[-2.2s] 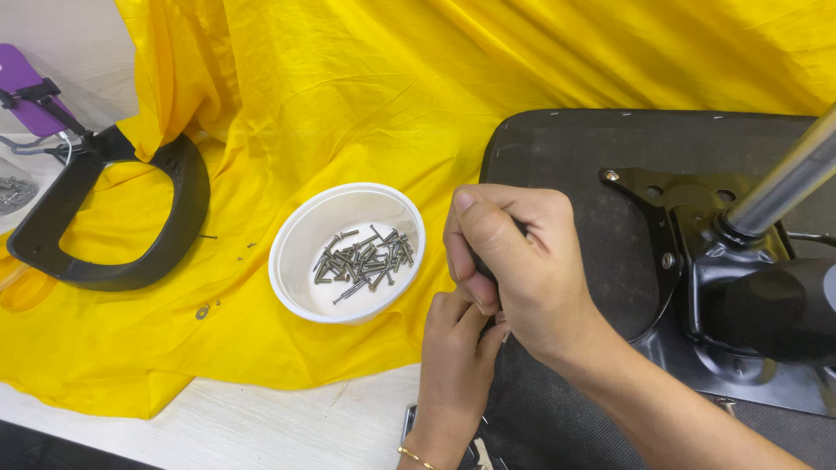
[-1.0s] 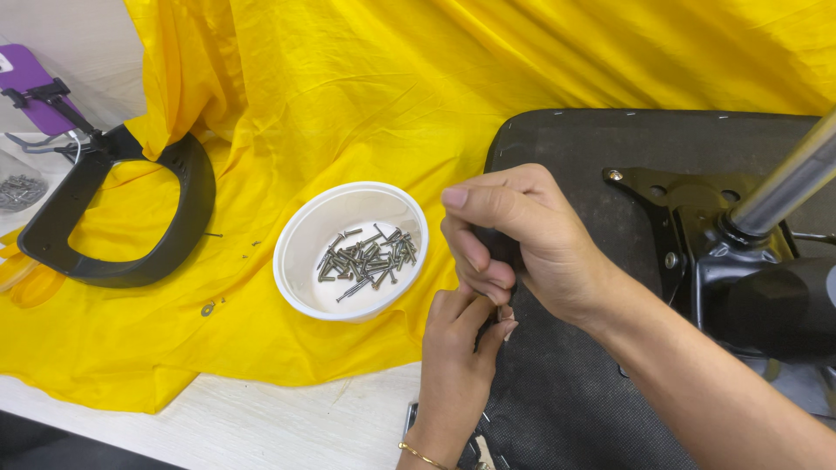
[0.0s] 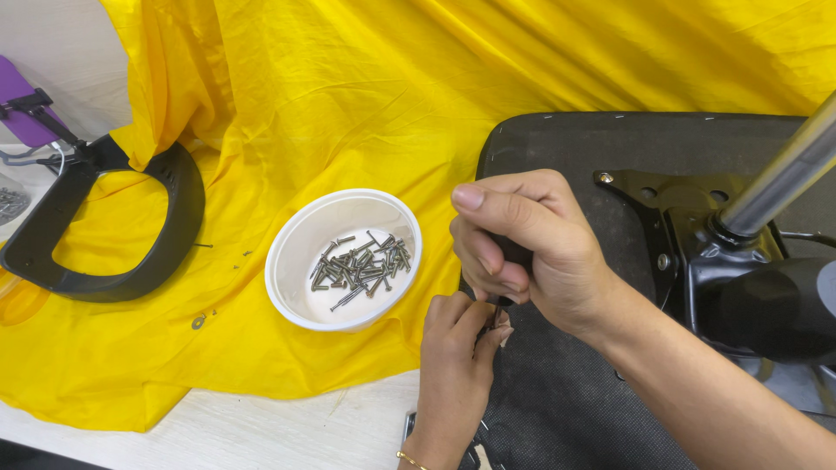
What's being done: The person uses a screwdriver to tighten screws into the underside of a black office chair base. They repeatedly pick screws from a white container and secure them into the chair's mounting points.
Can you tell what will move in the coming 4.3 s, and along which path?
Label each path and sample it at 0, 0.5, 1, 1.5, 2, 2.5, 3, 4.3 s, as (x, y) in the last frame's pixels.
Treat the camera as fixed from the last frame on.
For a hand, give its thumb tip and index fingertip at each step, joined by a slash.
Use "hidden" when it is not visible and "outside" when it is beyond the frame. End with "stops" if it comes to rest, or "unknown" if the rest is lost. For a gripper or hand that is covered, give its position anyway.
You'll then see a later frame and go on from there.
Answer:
black-handled screwdriver: (512, 258) (518, 260) (506, 275) (522, 259) (535, 256) (497, 281) (491, 263) (465, 260)
right hand: (473, 191)/(501, 266) (494, 178)/(505, 256) (463, 230)/(482, 285) (489, 201)/(508, 261) (522, 187)/(519, 244) (435, 231)/(440, 308) (432, 213)/(452, 276) (423, 201)/(428, 257)

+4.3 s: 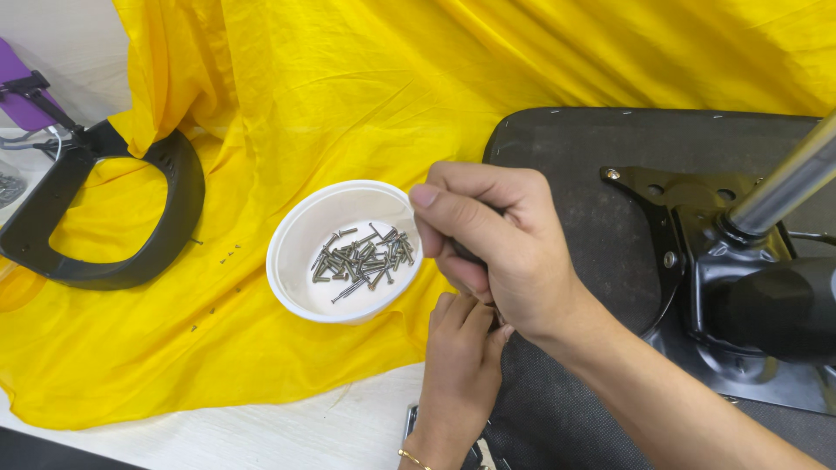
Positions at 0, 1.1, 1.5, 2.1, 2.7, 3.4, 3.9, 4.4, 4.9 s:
black-handled screwdriver: (470, 252) (407, 328) (417, 304) (479, 261) (622, 302) (682, 393) (774, 353) (774, 360) (782, 359)
silver screw: (731, 401) (731, 401) (731, 401) (731, 401) (731, 401) (731, 401) (731, 401) (731, 401) (707, 396)
left hand: (511, 330)/(504, 315) (446, 318)/(436, 304) (428, 310)/(419, 308) (499, 315)/(494, 283) (512, 325)/(492, 306) (500, 325)/(491, 305) (529, 329)/(532, 312) outside/(747, 402) outside/(818, 417)
right hand: (429, 191)/(433, 248) (344, 337)/(379, 361) (353, 306)/(395, 336) (427, 228)/(425, 269) (722, 217)/(655, 254) (727, 448)/(740, 396) (828, 408)/outside outside outside

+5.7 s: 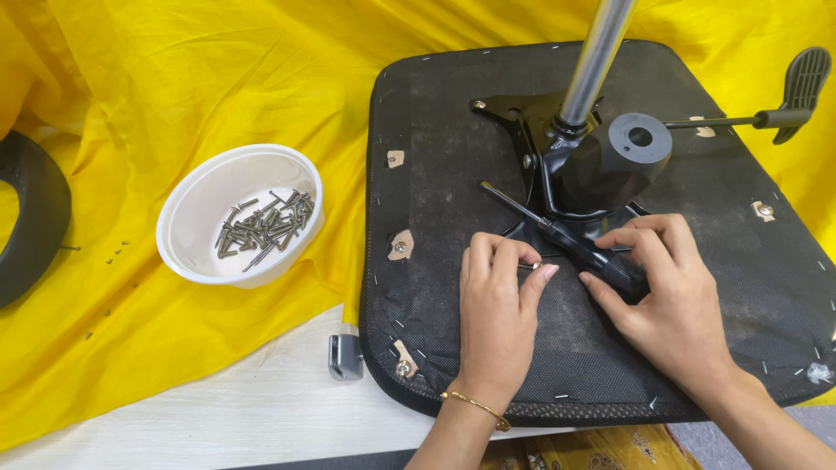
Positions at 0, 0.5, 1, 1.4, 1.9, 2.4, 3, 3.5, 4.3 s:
black-handled screwdriver: (564, 240) (526, 260) (517, 257) (471, 189) (468, 156) (473, 115) (488, 105) (388, 64) (378, 46)
silver screw: (529, 266) hidden hidden hidden hidden hidden hidden hidden (377, 160)
left hand: (553, 269)/(536, 264) (457, 226)/(439, 220) (447, 203)/(429, 198) (413, 158)/(405, 162) (379, 159)/(377, 154) (388, 160)/(388, 153) (389, 164)/(373, 156) (396, 159)/(379, 164) (395, 159)/(382, 159)
right hand: (587, 282)/(609, 242) (550, 303)/(548, 268) (548, 307)/(536, 283) (489, 231)/(487, 211) (489, 183)/(484, 158) (500, 122)/(501, 71) (518, 86)/(540, 36) (405, 31)/outside (389, 40)/outside

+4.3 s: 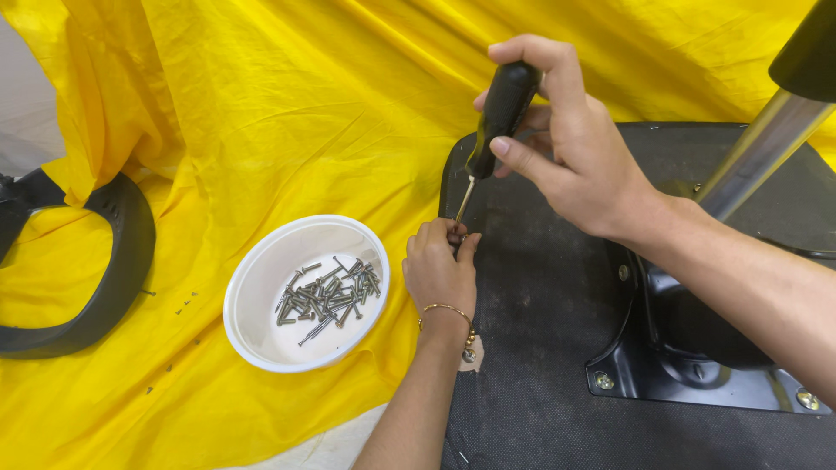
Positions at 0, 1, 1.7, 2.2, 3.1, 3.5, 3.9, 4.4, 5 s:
black-handled screwdriver: (486, 150) (486, 156) (489, 156) (487, 155) (470, 168) (488, 154) (486, 152) (474, 161) (503, 149)
right hand: (498, 141)/(503, 52) (494, 149)/(487, 69) (495, 105)/(487, 73) (519, 91)/(478, 65) (482, 140)/(454, 82) (485, 106)/(489, 55) (503, 94)/(496, 58) (495, 107)/(486, 80) (517, 91)/(538, 59)

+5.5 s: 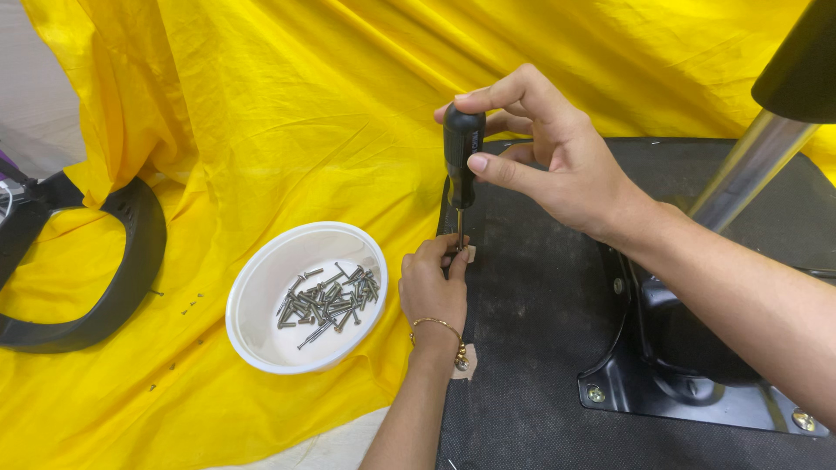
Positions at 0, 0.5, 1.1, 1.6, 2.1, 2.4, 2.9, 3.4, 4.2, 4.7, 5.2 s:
black-handled screwdriver: (461, 180) (463, 177) (456, 186) (457, 197) (474, 193) (511, 179) (547, 263) (544, 278) stops
left hand: (465, 254)/(461, 242) (461, 253)/(460, 239) (476, 268)/(451, 250) (477, 270)/(457, 248) (482, 256)/(459, 249) (477, 251)/(461, 253) (473, 256)/(479, 250) (485, 261)/(483, 231) (493, 258)/(471, 214) (481, 254)/(451, 226) (483, 256)/(458, 227)
right hand: (474, 167)/(468, 115) (479, 171)/(474, 114) (478, 173)/(467, 116) (477, 185)/(465, 122) (478, 163)/(489, 109) (500, 126)/(514, 85) (502, 197)/(511, 187) (497, 219)/(505, 213) (497, 225)/(506, 221) stops

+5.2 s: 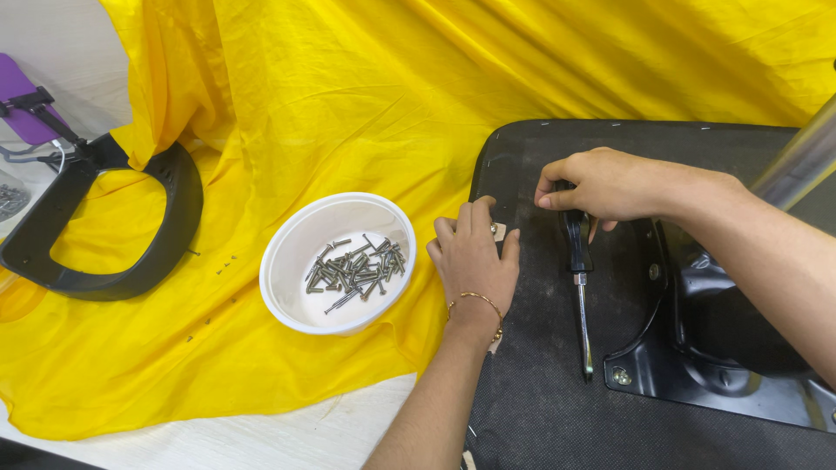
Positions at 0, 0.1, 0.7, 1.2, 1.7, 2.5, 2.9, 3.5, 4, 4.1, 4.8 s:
black-handled screwdriver: (579, 262) (578, 263) (577, 265) (583, 268) (582, 266) (582, 267) (582, 269) (583, 269) (559, 217) (551, 200) (555, 136)
left hand: (516, 235)/(492, 204) (519, 238)/(497, 205) (526, 244)/(506, 208) (519, 242)/(491, 209) (532, 247)/(515, 214) (533, 245)/(509, 216) (528, 243)/(507, 219) (528, 245)/(509, 225) (524, 242)/(506, 212) (527, 243)/(515, 216) (507, 243)/(498, 203)
right hand: (534, 204)/(543, 202) (535, 204)/(544, 203) (536, 205)/(542, 206) (540, 209)/(547, 209) (540, 208)/(548, 206) (540, 211)/(546, 211) (539, 214)/(547, 212) (539, 215)/(545, 214) (533, 162)/(542, 128) (538, 138)/(546, 108) (580, 78)/(600, 39)

